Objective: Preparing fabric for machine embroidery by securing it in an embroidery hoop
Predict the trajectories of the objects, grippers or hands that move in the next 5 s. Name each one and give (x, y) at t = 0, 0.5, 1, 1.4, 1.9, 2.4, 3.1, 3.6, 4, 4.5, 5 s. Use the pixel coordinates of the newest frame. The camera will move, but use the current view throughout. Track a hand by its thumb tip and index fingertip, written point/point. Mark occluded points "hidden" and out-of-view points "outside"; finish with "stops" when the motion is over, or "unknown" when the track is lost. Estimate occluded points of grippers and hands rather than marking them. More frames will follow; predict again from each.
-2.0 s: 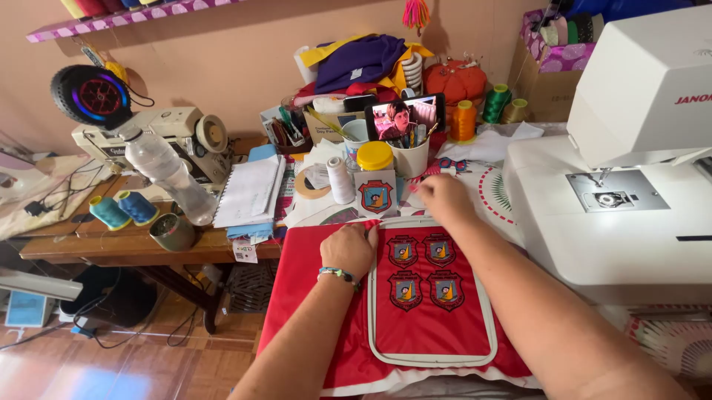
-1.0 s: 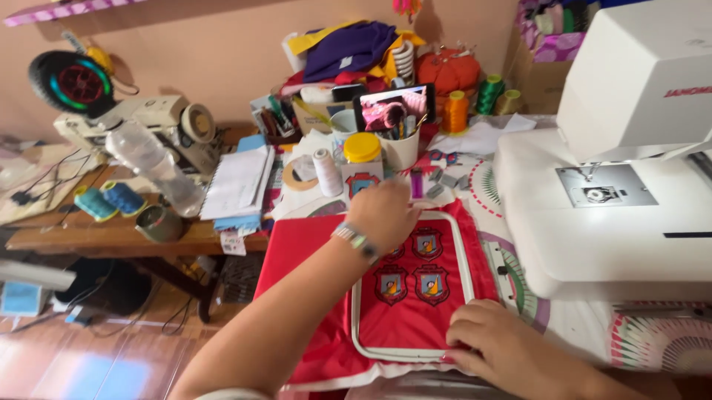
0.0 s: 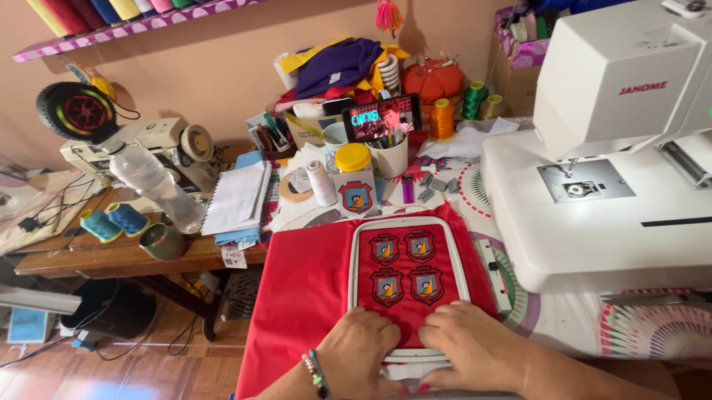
white inner embroidery hoop: (408, 289) (506, 280) (622, 281) (632, 264) (610, 188) (556, 196) stops
red fabric with embroidered crests: (367, 302) (375, 285) (375, 285) (375, 285) (374, 296) (362, 299) (363, 324) (363, 285) (363, 284) (361, 284) (358, 289)
white outer hoop with screw and bracket: (416, 293) (385, 396) stops
left hand: (411, 392)/(389, 349) (513, 384)/(478, 344) (542, 68)/(568, 95) (541, 55)/(560, 69) (376, 242)/(382, 227) (357, 274)/(345, 238) (349, 300)/(338, 259) (348, 268)/(338, 233) (355, 264)/(345, 228) (356, 267)/(345, 229) (354, 271)/(343, 233)
right hand: (417, 390)/(438, 353) (521, 358)/(504, 344) (682, 381)/(652, 364) (660, 369)/(672, 345) (616, 264)/(618, 244) (438, 214)/(443, 200) (435, 238)/(446, 230) (429, 195)/(439, 185) (437, 202)/(446, 192) (425, 286)/(434, 245) (434, 304)/(437, 252)

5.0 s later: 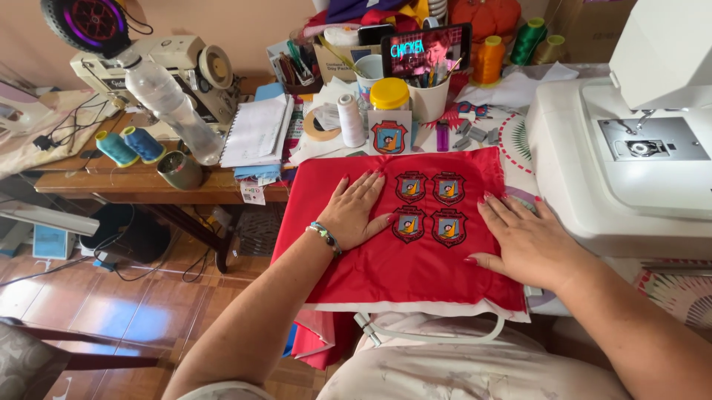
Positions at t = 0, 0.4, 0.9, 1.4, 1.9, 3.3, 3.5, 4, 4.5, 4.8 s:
white outer hoop with screw and bracket: (429, 337) (429, 337) (429, 337) (429, 337) (429, 337) (441, 316) (447, 316) (545, 232) hidden hidden
left hand: (394, 216)/(383, 177) (395, 221)/(381, 177) (383, 306)/(371, 217) (391, 297)/(375, 224) (390, 294)/(377, 232) (402, 279)/(389, 218) (406, 281)/(392, 218) (415, 282)/(403, 220) (417, 285)/(405, 221) (412, 293)/(400, 223)
right hand: (474, 256)/(482, 204) (474, 289)/(482, 221) (489, 309)/(488, 226) (478, 301)/(481, 231) (483, 311)/(488, 243) (508, 317)/(498, 307) (515, 317)/(506, 310) (521, 327)/(515, 316) (506, 263)/(501, 236) (499, 244)/(501, 217)

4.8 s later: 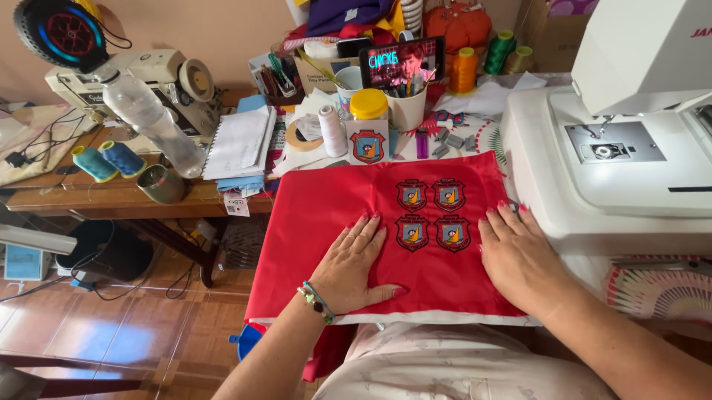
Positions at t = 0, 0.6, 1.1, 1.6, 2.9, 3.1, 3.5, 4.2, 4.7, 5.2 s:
red fabric with embroidered crests: (389, 242) (388, 249) (390, 247) (393, 243) (454, 246) (457, 245) (458, 247) (440, 247) (430, 243) (428, 246)
left hand: (398, 299)/(383, 230) (397, 294)/(382, 232) (395, 294)/(381, 233) (397, 294)/(383, 233) (422, 225)/(415, 181) (430, 226)/(421, 186) (437, 226)/(426, 188) (419, 224)/(412, 186) (404, 221)/(395, 184) (373, 215)/(360, 178)
right hand: (480, 247)/(481, 221) (481, 227)/(475, 201) (475, 191)/(466, 163) (463, 214)/(482, 165) (564, 192)/(558, 163) (567, 195)/(562, 162) (572, 195)/(568, 165) (475, 226)/(462, 206) (440, 230)/(437, 207) (438, 230)/(430, 208)

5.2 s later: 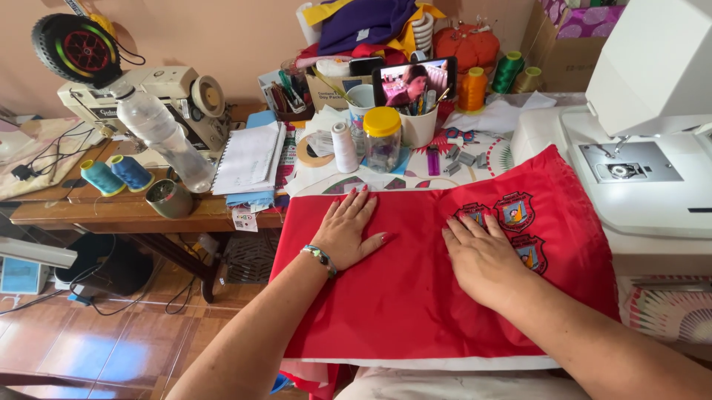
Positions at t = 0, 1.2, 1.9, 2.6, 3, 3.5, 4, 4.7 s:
red fabric with embroidered crests: (445, 269) (440, 264) (441, 266) (437, 262) (436, 261) stops
left hand: (389, 237)/(374, 198) (379, 189)/(360, 190) (373, 186)/(360, 189) (378, 233)/(365, 199) (379, 235)/(363, 198) (377, 235)/(363, 199) (380, 236)/(363, 198) (387, 243)/(363, 201)
right hand: (455, 253)/(446, 230) (458, 234)/(451, 209) (461, 234)/(451, 207) (463, 238)/(454, 212) (461, 244)/(453, 214) (461, 243)/(452, 216) (466, 254)/(454, 227) (464, 259)/(452, 229)

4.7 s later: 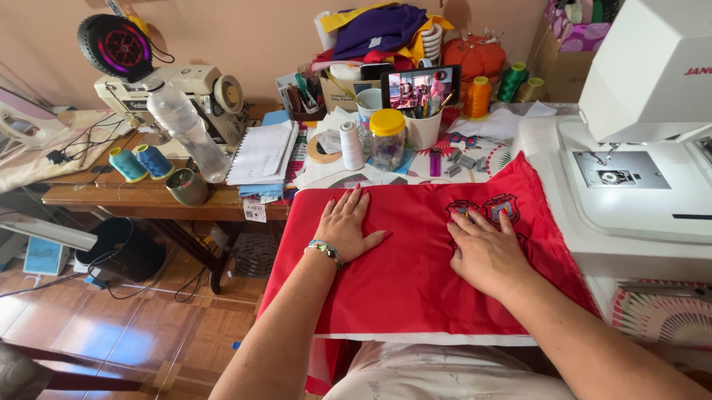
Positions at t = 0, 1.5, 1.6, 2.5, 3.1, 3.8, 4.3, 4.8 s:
white inner embroidery hoop: (632, 180) (605, 272) (510, 256) (408, 248) (414, 253) stops
right hand: (460, 254)/(451, 226) (633, 365)/(605, 382) (548, 353)/(504, 327) (425, 251)/(416, 229) (459, 231)/(453, 214) stops

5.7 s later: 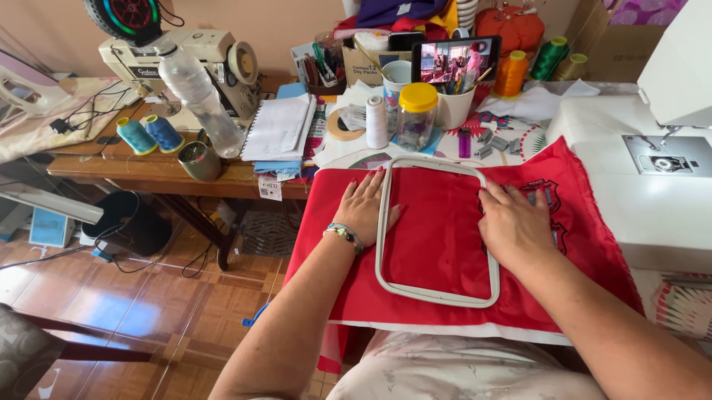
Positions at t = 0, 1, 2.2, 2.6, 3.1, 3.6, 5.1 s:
left hand: (402, 208)/(389, 176) (381, 187)/(387, 176) (392, 181)/(388, 177) (390, 180)/(390, 172) (389, 185)/(390, 173) (387, 185)/(391, 173) (394, 180)/(393, 175)

